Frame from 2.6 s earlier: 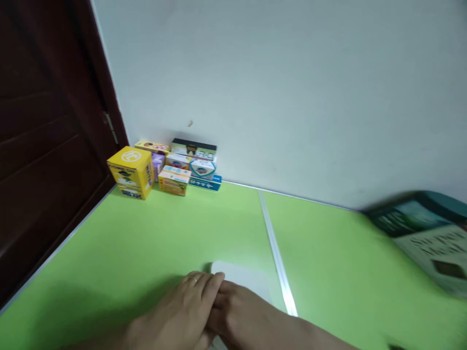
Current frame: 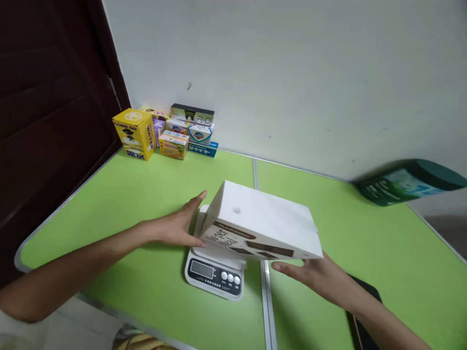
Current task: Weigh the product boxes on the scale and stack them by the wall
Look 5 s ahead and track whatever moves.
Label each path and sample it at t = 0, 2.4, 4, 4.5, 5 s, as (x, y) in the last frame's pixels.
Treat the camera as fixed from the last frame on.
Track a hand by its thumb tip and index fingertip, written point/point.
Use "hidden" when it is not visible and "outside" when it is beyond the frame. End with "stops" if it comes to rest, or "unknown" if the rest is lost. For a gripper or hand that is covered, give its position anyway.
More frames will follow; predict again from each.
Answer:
white Super Meal box: (259, 224) (111, 148) hidden hidden (110, 151)
green tub with dark green lid: (409, 183) (409, 183) (409, 183) (436, 186) (364, 200)
right hand: (271, 260)/(263, 228) (127, 190)/(126, 184) (405, 222)/(411, 210) (414, 193)/(430, 186) (358, 218)/(377, 192)

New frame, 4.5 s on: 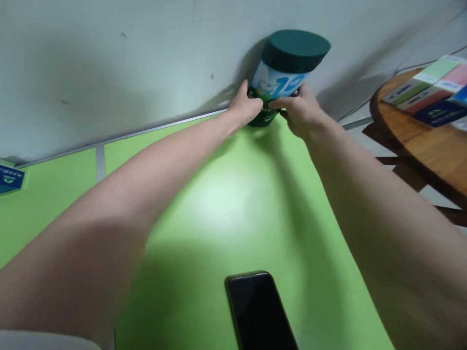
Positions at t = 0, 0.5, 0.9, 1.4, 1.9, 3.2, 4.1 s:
green tub with dark green lid: (285, 78) (108, 239) hidden hidden outside outside outside
left hand: (256, 106)/(244, 80) (114, 278)/(105, 183) unknown
right hand: (268, 101)/(278, 83) (118, 278)/(153, 177) unknown

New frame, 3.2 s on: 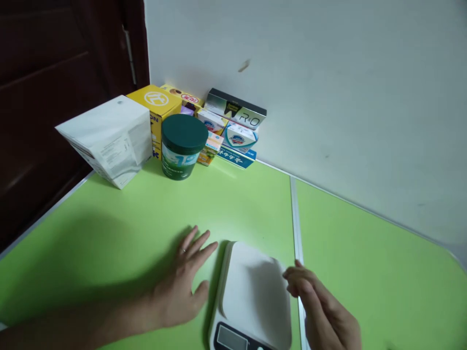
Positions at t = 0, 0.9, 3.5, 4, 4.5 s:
white Super Meal box: (111, 140) (111, 140) (119, 140) (186, 200) (320, 319)
left hand: (201, 278)/(215, 240) (226, 326)/(219, 273) (126, 178)/(92, 155) unknown
right hand: (294, 284)/(284, 291) outside/(293, 319) (169, 318)/(167, 278) outside/(250, 273) outside/(348, 295)

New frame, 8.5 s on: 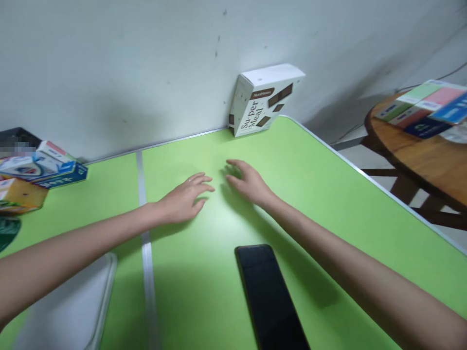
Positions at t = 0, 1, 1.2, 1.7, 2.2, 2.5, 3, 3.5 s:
green tub with dark green lid: (7, 233) (7, 233) (7, 233) outside (5, 329) (19, 319) (19, 319) (80, 281)
left hand: (206, 199)/(216, 191) outside outside outside outside outside/(31, 313) outside/(13, 308) (52, 334)/(53, 260)
right hand: (225, 176)/(222, 161) (40, 324)/(58, 267) outside outside outside (79, 344)/(115, 278) outside/(108, 282) outside/(70, 279)

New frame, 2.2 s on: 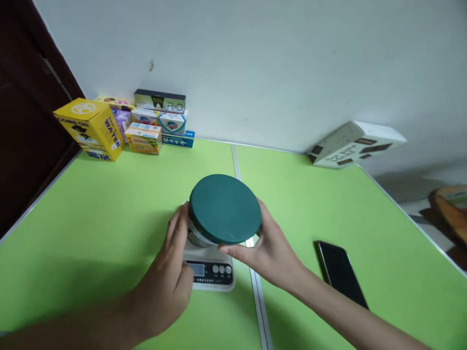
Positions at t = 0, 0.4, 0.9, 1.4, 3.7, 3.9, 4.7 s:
green tub with dark green lid: (223, 213) (213, 213) (213, 213) (273, 205) (311, 152) stops
small orange and pink box: (144, 138) (144, 138) (144, 138) (144, 138) (144, 138) (144, 138) (170, 160)
left hand: (189, 262)/(188, 208) (175, 239)/(168, 220) (182, 240)/(169, 210) (260, 227)/(242, 186) (182, 199)/(199, 173) (159, 171)/(151, 143) (164, 193)/(158, 162)
right hand: (217, 246)/(234, 183) (248, 246)/(242, 221) (241, 250)/(245, 220) (268, 240)/(269, 201) (183, 195)/(172, 187) (165, 166)/(163, 151) (179, 168)/(177, 159)

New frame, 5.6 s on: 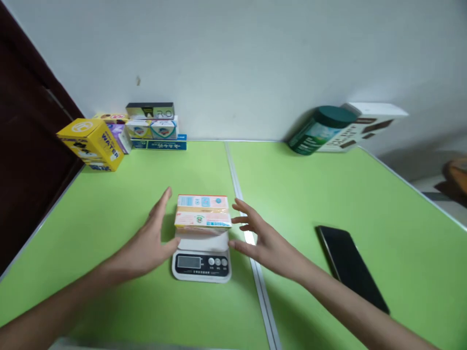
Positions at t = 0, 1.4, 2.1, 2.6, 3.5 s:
small orange and pink box: (203, 215) (381, 154) (363, 147) stops
yellow cube box: (93, 144) (93, 144) (93, 144) (93, 144) (100, 151)
left hand: (179, 240)/(168, 193) (361, 167)/(360, 145) (348, 175)/(353, 160) (250, 215)/(269, 206) (106, 179)/(94, 162)
right hand: (227, 242)/(232, 198) (388, 152)/(385, 156) (368, 151)/(364, 152) (259, 218)/(248, 221) unknown

